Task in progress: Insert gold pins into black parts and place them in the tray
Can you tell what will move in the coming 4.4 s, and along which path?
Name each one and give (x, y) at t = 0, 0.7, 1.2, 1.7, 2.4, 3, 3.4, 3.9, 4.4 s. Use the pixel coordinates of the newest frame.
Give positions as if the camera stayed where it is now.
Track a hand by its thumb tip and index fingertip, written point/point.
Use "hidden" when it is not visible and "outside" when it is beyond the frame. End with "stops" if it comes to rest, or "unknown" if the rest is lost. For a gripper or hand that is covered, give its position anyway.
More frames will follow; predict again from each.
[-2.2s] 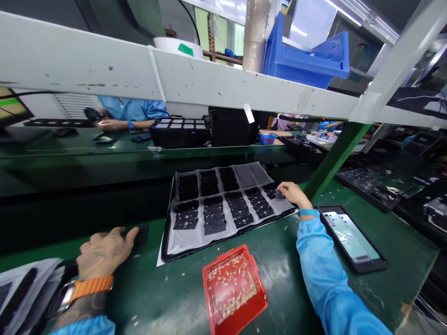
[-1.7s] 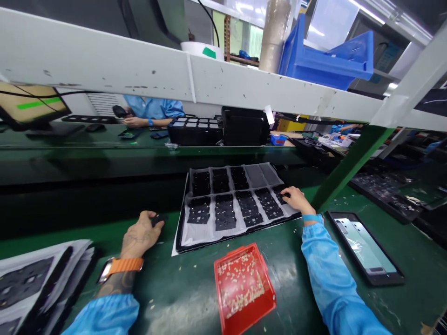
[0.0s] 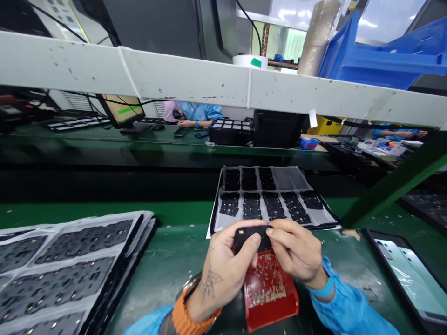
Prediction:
small black plastic part: (252, 239) (250, 229) (256, 241) (256, 242) (257, 240) (248, 222) (249, 225) (260, 230) (262, 233)
left hand: (259, 232)/(262, 222) (255, 224)/(256, 215) (264, 240)/(273, 226) (264, 244)/(277, 235) (267, 242)/(277, 235) (245, 218)/(248, 212) (246, 218)/(250, 214) (255, 226)/(262, 224) (257, 225)/(264, 225)
right hand: (277, 234)/(264, 235) (278, 234)/(275, 235) (270, 246)/(254, 241) (268, 253)/(250, 245) (271, 250)/(257, 256) (279, 251)/(278, 263) (280, 250)/(283, 263) (271, 223)/(270, 224) (271, 225)/(277, 232)

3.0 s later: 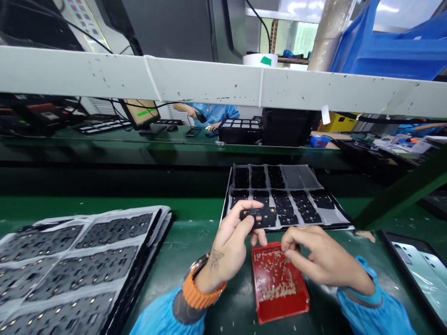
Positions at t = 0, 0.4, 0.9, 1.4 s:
small black plastic part: (258, 218) (260, 220) (270, 226) (273, 228)
left hand: (256, 213)/(259, 208) (257, 214)/(260, 210) (266, 221)/(272, 220) (268, 221)/(274, 221)
right hand: (289, 247)/(289, 258) (290, 246)/(294, 258) (282, 219)/(280, 221) (282, 222)/(287, 228)

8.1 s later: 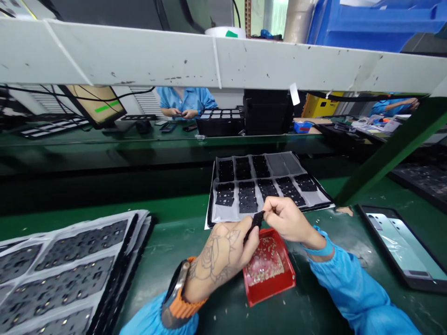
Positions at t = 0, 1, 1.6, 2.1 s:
left hand: (252, 229)/(250, 236) (251, 229)/(255, 240) (252, 233)/(248, 249) (252, 231)/(259, 239)
right hand: (266, 216)/(268, 221) (264, 223)/(268, 228) stops

